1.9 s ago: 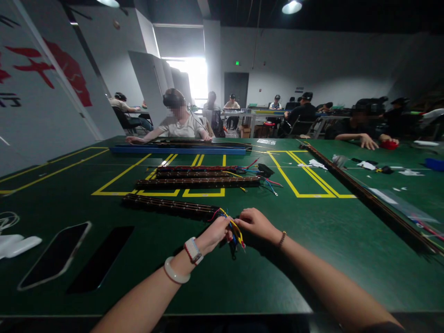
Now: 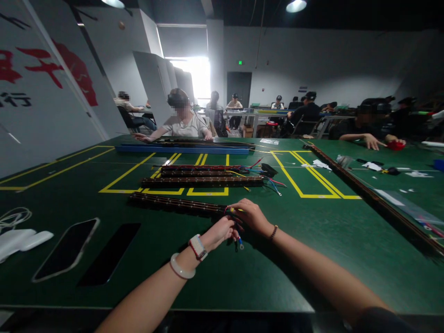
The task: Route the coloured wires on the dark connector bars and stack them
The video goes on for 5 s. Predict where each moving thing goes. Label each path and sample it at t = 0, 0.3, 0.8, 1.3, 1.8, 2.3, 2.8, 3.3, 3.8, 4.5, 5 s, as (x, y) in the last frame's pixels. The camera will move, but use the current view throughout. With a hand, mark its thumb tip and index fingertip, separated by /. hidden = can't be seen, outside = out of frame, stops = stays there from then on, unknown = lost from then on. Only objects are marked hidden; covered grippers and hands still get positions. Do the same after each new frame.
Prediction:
left hand: (238, 221)/(240, 223) (237, 221)/(239, 222) (237, 223)/(240, 225) (237, 218)/(235, 228) (232, 222)/(229, 227) (223, 206)/(219, 205) (233, 212)/(237, 201) (237, 219)/(240, 218) (239, 221)/(235, 231) (240, 216)/(242, 223) (240, 215)/(239, 223)
right hand: (234, 211)/(229, 209) (212, 205)/(213, 205) (209, 209)/(211, 205) (246, 212)/(246, 212) (246, 208)/(247, 209) (247, 209)/(246, 209) (247, 209)/(246, 209) (247, 210)/(246, 210) (241, 222)/(244, 217) (239, 227)/(239, 226) (240, 226)/(245, 229)

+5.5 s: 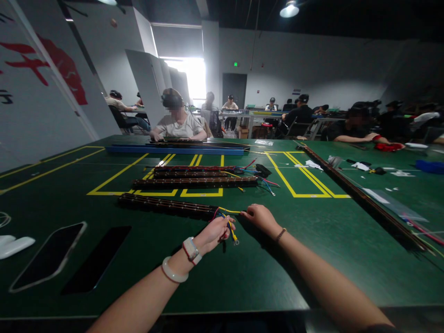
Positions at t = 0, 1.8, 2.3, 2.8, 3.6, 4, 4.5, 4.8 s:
right hand: (242, 213)/(248, 219) (203, 207)/(205, 209) (229, 210)/(230, 208) (238, 210)/(239, 211) (239, 211)/(240, 212) (239, 211)/(239, 212) (234, 224)/(238, 218) (238, 219)/(236, 220)

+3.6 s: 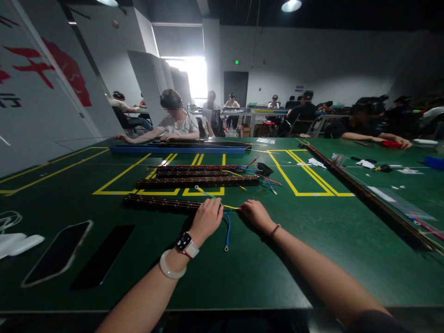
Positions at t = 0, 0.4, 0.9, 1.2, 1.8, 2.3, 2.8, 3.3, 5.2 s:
left hand: (222, 208)/(222, 203) (236, 225)/(239, 220) (230, 219)/(227, 226) (232, 218)/(230, 227) (234, 217)/(235, 222) (234, 216)/(232, 224) (235, 219)/(238, 224) (235, 218)/(240, 222) (235, 228)/(237, 230)
right hand: (240, 210)/(241, 211) (241, 210)/(241, 211) (236, 223)/(239, 217) (239, 218)/(238, 218) (233, 229)/(232, 227) (232, 227)/(238, 230) (243, 209)/(249, 214) (242, 209)/(244, 207) (211, 208)/(212, 209)

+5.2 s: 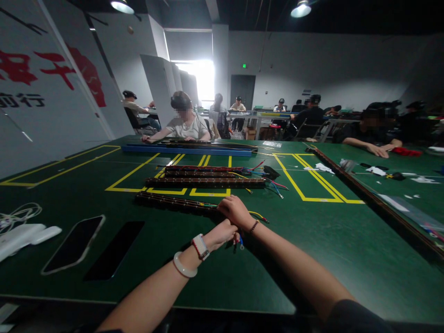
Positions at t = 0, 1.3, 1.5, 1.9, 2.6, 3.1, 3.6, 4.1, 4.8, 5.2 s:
dark connector bar with yellow and blue wires: (184, 203) (185, 203) (185, 202) (185, 203) (186, 204) (185, 203) (192, 189) (192, 188) (190, 188) (195, 190)
left hand: (242, 229)/(243, 231) (227, 210)/(225, 210) (228, 210)/(228, 209) (241, 225)/(247, 217) (243, 227)/(250, 225) (242, 228)/(247, 226) (242, 218)/(247, 214) (217, 196)/(215, 183) (209, 195)/(210, 180) (213, 199)/(214, 184)
right hand: (218, 209)/(219, 209) (248, 213)/(249, 214) (249, 213)/(249, 214) (248, 213)/(249, 215) (240, 208)/(239, 204) (223, 211)/(228, 206) (226, 191)/(230, 183) (223, 176)/(224, 171) (218, 179)/(218, 174) (222, 181)/(223, 179)

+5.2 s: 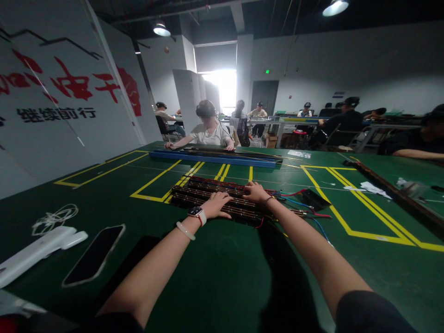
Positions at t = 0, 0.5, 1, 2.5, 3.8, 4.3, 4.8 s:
dark connector bar with yellow and blue wires: (214, 205) (253, 241) (301, 266) (384, 261) (364, 240) stops
long dark connector bar with blue wires: (231, 199) (279, 236) (331, 272) (409, 267) (412, 261) (424, 254) (323, 218)
dark connector bar with yellow wire: (225, 191) (276, 221) (336, 258) (440, 273) (420, 265) stops
dark connector bar with red wires: (234, 187) (289, 218) (363, 265) outside outside stops
left hand: (232, 218)/(234, 200) (268, 250)/(277, 225) (291, 261)/(306, 237) (224, 227)/(227, 215) (238, 239)/(245, 231) stops
right hand: (242, 197)/(243, 193) (295, 228)/(297, 225) (325, 250)/(323, 232) (345, 226)/(334, 212) (403, 263)/(411, 263) (425, 254)/(437, 258) (347, 233)/(353, 231)

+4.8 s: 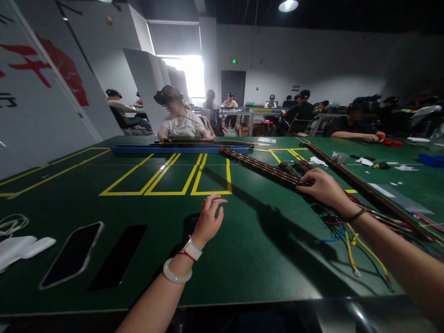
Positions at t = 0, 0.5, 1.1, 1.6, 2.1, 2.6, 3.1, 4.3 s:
long dark connector bar with blue wires: (281, 177) (201, 204) (190, 206) (193, 207) (180, 205) (158, 207) (161, 205) (164, 203)
left hand: (221, 208)/(226, 202) (216, 208)/(220, 201) (216, 206)/(215, 197) (230, 215)/(230, 202) (218, 204)/(217, 198) (239, 219)/(234, 234) (241, 212)/(243, 215) (241, 220)/(241, 227)
right hand: (297, 187)/(301, 185) (218, 209)/(220, 205) (234, 200)/(233, 193) (275, 223)/(273, 218) (255, 214)/(256, 214) (237, 225)/(235, 215) (240, 218)/(235, 215) (240, 205)/(237, 205)

